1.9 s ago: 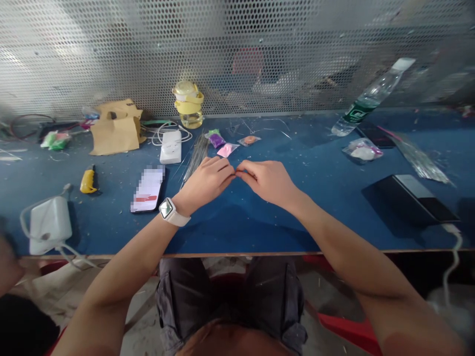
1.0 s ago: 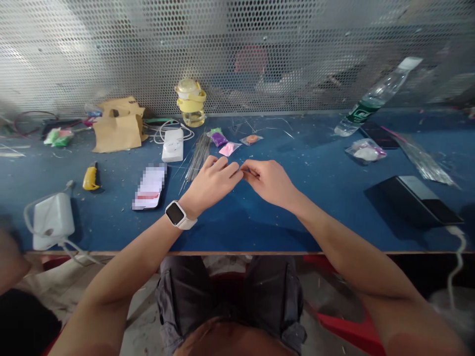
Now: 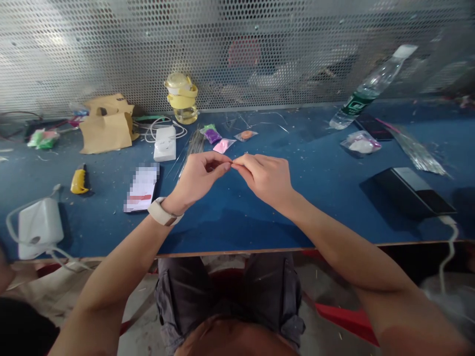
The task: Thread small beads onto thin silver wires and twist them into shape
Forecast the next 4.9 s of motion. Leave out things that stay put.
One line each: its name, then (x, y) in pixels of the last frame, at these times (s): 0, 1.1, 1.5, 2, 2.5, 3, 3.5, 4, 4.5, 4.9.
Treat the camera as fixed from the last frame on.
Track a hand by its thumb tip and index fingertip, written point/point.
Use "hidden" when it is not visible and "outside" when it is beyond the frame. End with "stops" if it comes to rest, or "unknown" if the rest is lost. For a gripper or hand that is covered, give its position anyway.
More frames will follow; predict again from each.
left hand: (232, 165)/(233, 164) (229, 162)/(231, 166) (227, 164)/(227, 168) (226, 165)/(227, 170) (230, 167)/(229, 167) (236, 169)/(230, 168) stops
right hand: (234, 162)/(237, 170) (230, 161)/(235, 172) (234, 163)/(233, 171) (232, 165)/(235, 173) (234, 165)/(234, 171) (235, 165)/(235, 171) (234, 169)/(236, 175) (235, 167)/(236, 174) (236, 167)/(237, 174) (235, 172)/(238, 175)

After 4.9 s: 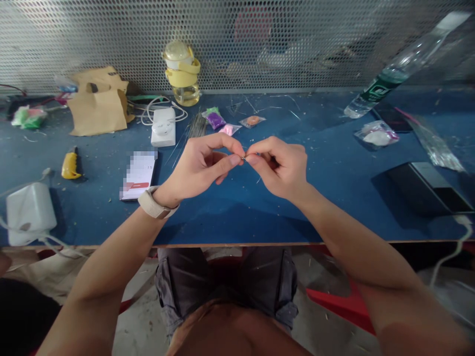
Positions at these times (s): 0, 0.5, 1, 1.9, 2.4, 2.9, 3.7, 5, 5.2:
thin silver wire with small beads: (245, 158) (246, 172) (245, 182) (246, 181) (243, 169) (240, 154) (244, 155) stops
left hand: (249, 158)/(241, 159) (257, 181)/(243, 180) (255, 208)/(239, 217) (246, 201)/(226, 204) (240, 170)/(230, 180) (235, 157)/(228, 166) (257, 155)/(244, 170) (248, 155)/(246, 158) (253, 157)/(246, 161)
right hand: (243, 160)/(244, 164) (235, 180)/(243, 169) (243, 187)/(247, 196) (249, 184)/(242, 190) (243, 165)/(243, 168) (241, 153)/(242, 158) (249, 154)/(242, 153) stops

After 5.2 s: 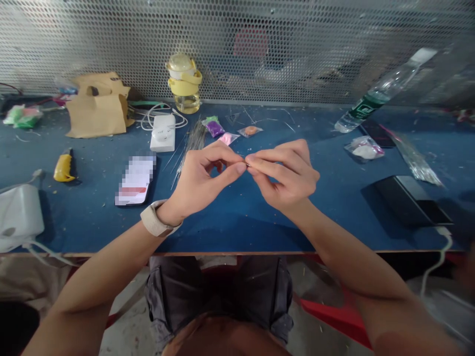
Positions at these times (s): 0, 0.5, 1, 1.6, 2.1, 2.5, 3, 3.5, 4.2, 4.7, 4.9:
left hand: (253, 167)/(246, 170) (253, 167)/(246, 170) (245, 164)/(244, 166) (249, 174)/(245, 171) (243, 167)/(242, 163) (237, 163)/(245, 166) (241, 167)/(245, 171) (241, 168)/(244, 171) (237, 160)/(243, 163) (241, 156)/(238, 167) (240, 166)/(238, 170)
right hand: (248, 165)/(243, 161) (246, 168)/(246, 167) (246, 164)/(246, 168) (250, 171)/(244, 171) (247, 162)/(245, 163) (246, 162)/(247, 163) (245, 165)/(247, 164) (247, 164)/(246, 165) (244, 168)/(244, 167) (246, 166)/(244, 167) (245, 164)/(247, 161)

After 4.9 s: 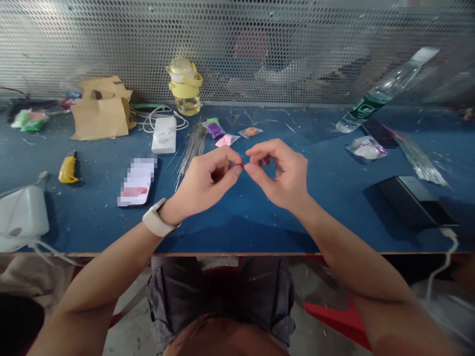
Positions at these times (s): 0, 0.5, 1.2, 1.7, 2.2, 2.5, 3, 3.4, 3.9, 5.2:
left hand: (239, 167)/(236, 172) (240, 173)/(236, 182) (233, 171)/(228, 180) (232, 171)/(231, 179) (235, 168)/(230, 178) (233, 165)/(226, 177) (234, 164)/(229, 178) (232, 161)/(230, 173) (231, 161)/(235, 169) (229, 166)/(235, 169)
right hand: (244, 165)/(246, 163) (245, 172)/(245, 169) (242, 169)/(237, 167) (244, 167)/(239, 167) (247, 164)/(238, 166) (244, 165)/(240, 170) (244, 167)/(239, 173) (243, 165)/(239, 169) (239, 168)/(234, 167) (240, 163)/(237, 166)

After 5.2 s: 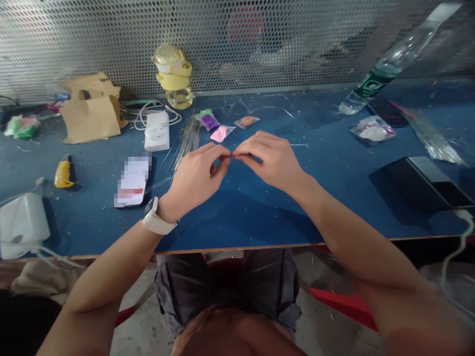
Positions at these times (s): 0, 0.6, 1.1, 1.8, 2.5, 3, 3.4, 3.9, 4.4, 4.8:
thin silver wire with small beads: (232, 155) (236, 164) (234, 163) (228, 161) (230, 158) (226, 151) (230, 154) stops
left hand: (223, 160)/(230, 162) (231, 169)/(231, 186) (230, 170)/(211, 186) (224, 167)/(210, 179) (226, 165)/(218, 183) (220, 157)/(216, 171) (224, 159)/(223, 174) (224, 160)/(222, 173) (221, 161)/(219, 175) (220, 159)/(218, 176)
right hand: (235, 156)/(232, 159) (242, 167)/(234, 174) (239, 169)/(230, 172) (234, 157)/(233, 166) (234, 159)/(232, 159) (237, 156)/(226, 151) (237, 155)/(229, 159) (238, 156)/(231, 163) (236, 157)/(232, 166) (235, 157)/(232, 168)

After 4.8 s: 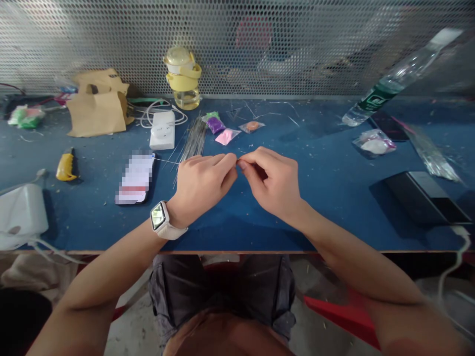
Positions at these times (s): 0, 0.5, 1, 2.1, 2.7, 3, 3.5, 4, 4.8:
thin silver wire with small beads: (237, 160) (237, 158) (237, 157) (245, 164) (243, 165) (243, 163) (243, 165) (245, 173) (245, 166)
left hand: (226, 162)/(223, 179) (226, 159)/(228, 169) (231, 160)/(236, 165) (238, 165)/(243, 171) (244, 166)/(244, 169) (244, 163)/(242, 166) (252, 161)/(240, 168) (252, 161)/(244, 173) (246, 156)/(243, 172)
right hand: (242, 161)/(238, 172) (240, 159)/(236, 167) (242, 159)/(234, 158) (240, 171)/(237, 161) (240, 169)/(236, 165) (240, 167)/(239, 162) (241, 166)/(241, 172) (242, 176)/(243, 182) (246, 175)/(247, 180)

